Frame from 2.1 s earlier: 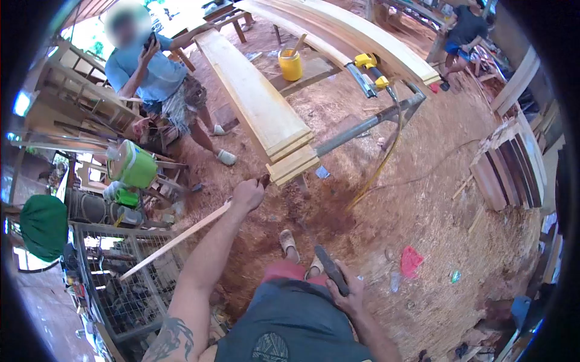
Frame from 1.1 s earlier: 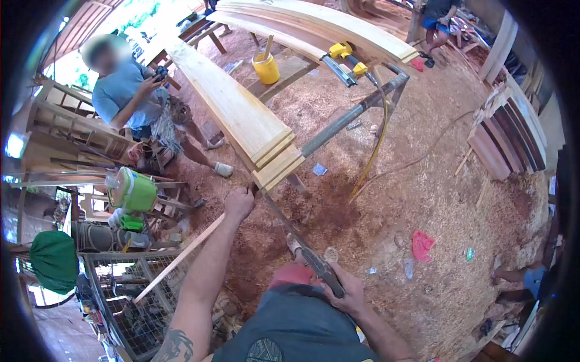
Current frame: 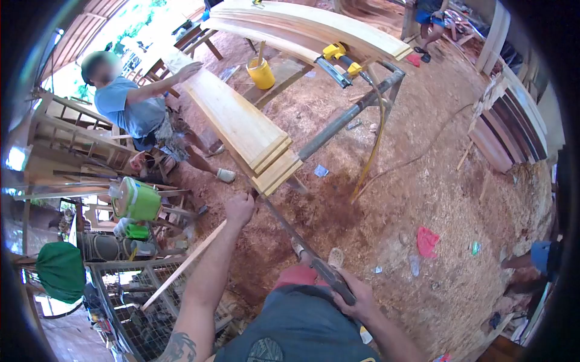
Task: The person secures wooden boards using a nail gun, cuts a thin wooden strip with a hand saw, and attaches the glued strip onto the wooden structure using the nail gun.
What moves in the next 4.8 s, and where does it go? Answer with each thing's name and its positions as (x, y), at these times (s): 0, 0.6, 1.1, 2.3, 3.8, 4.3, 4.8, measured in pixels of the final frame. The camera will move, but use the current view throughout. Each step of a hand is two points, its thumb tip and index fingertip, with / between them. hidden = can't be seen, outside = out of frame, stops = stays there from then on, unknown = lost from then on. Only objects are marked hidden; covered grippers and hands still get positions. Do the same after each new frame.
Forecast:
hand saw with black handle: (294, 233) (289, 228) (280, 218) (296, 240) (274, 215) (267, 201) (268, 196)
right hand: (331, 291)/(337, 267) (322, 281)/(328, 256) (314, 275)/(322, 248) (320, 285)/(325, 260) (298, 257)/(305, 235) (296, 248)/(302, 225) (302, 253)/(308, 229)

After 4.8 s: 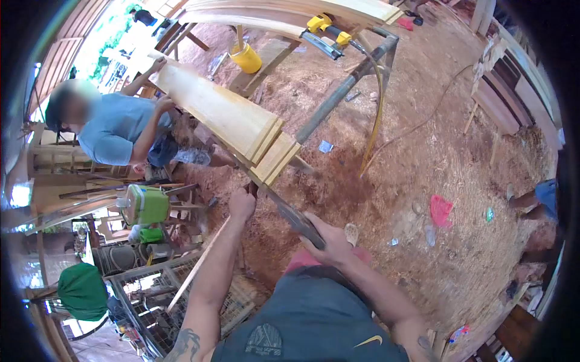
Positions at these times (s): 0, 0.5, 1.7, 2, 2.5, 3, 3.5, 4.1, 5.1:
hand saw with black handle: (266, 188) (276, 197) (275, 193) (303, 223) (410, 232) (407, 35) outside outside outside
long thin wooden strip: (207, 252) (207, 251) (198, 272) (213, 273) hidden hidden hidden (272, 261) (259, 279)
left hand: (253, 183)/(253, 192) (252, 184)/(252, 192) (250, 184)/(250, 194) (251, 209)/(253, 217) (267, 215)/(274, 223) (262, 214)/(272, 224) (275, 218)/(286, 229) (281, 207)/(290, 216) (268, 210)/(281, 220)
right hand: (309, 244)/(312, 218) (319, 253)/(322, 227) (316, 247)/(320, 224) (359, 273)/(361, 253) (417, 241)/(406, 242) (429, 139)/(445, 116) (384, 16)/(382, 3) (360, 4)/outside (411, 3)/outside

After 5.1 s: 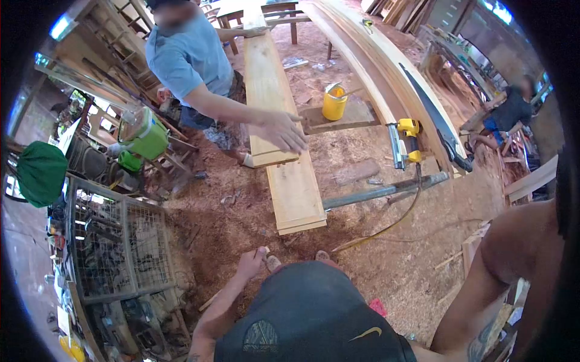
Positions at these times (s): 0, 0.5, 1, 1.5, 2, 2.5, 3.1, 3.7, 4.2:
long thin wooden strip: (218, 294) (214, 281) (208, 265) (206, 254) (231, 248) (275, 238) (274, 243) (274, 243) (269, 238)
left hand: (263, 249)/(265, 259) (258, 246)/(260, 257) (246, 236)/(248, 246) (254, 240)/(251, 231) (274, 239)/(268, 238) (274, 246)/(270, 241) (268, 232)/(275, 225) (271, 235)/(274, 237) (279, 244)/(274, 235)
right hand: (485, 217)/(496, 194) (490, 230)/(502, 209) (315, 210)/(315, 175) (256, 238)/(257, 237) (279, 250)/(276, 235) (331, 216)/(327, 205) (373, 190)/(365, 187) (362, 195)/(357, 192) (366, 197)/(362, 197)

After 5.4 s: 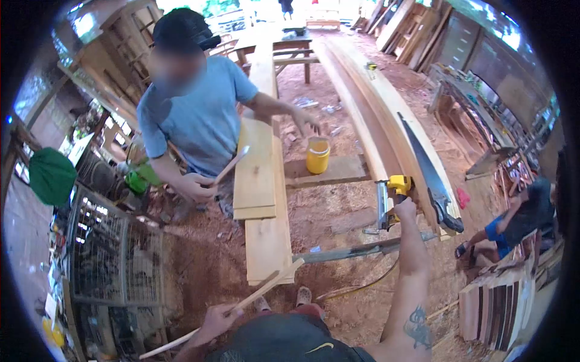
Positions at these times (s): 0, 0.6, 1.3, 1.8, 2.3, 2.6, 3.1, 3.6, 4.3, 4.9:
long thin wooden strip: (231, 313) (227, 311) (216, 302) (221, 300) (225, 300) (224, 296) (228, 294) stops
yellow pneumatic nail gun: (395, 197) (392, 218) (336, 289) (338, 258) (339, 255) (339, 254) stops
left hand: (242, 314)/(238, 306) (242, 311)/(239, 303) (227, 304)/(228, 296) (229, 302)/(230, 296) (237, 301)/(237, 294) (238, 298)/(238, 291) (240, 295)/(239, 289) stops
right hand: (394, 199)/(408, 202) (391, 231)/(396, 225) (336, 290)/(336, 294) (336, 255)/(338, 259) (334, 254)/(338, 257) stops

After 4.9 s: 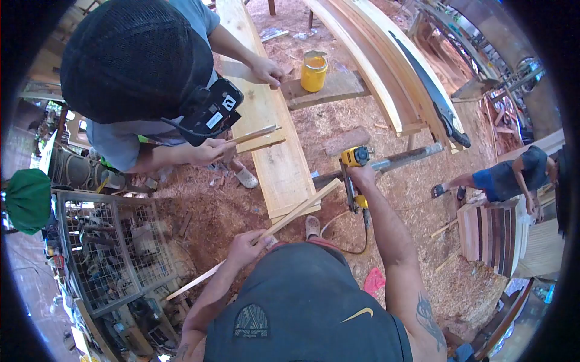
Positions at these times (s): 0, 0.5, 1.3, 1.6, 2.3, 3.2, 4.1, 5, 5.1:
long thin wooden strip: (255, 242) (253, 244) (253, 244) (251, 246) (250, 245) (256, 222) (292, 207) (238, 198) (231, 196)
left hand: (270, 239)/(267, 232) (271, 239)/(270, 234) (270, 240)/(266, 233) (269, 242)/(266, 235) (270, 239)/(267, 232) (270, 219)/(263, 210) (310, 203)/(297, 194) (258, 178)/(249, 175) (253, 171)/(244, 166)

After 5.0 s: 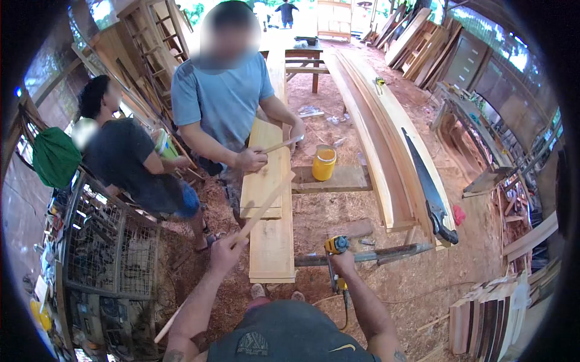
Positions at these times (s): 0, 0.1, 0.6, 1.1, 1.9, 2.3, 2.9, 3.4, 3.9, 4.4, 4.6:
long thin wooden strip: (227, 251) (222, 247) (211, 233) (196, 226) (193, 215) (192, 213) (186, 223) (187, 226) (189, 224) (184, 223) (179, 225)
left hand: (247, 241)/(242, 236) (245, 234)/(240, 228) (236, 223)/(232, 218) (221, 219)/(218, 213) (213, 210)/(212, 207) (212, 209)/(212, 205) (211, 220)/(209, 215) (213, 221)/(211, 216) (213, 218)/(212, 214) (210, 213)/(208, 209) (206, 210)/(204, 207)

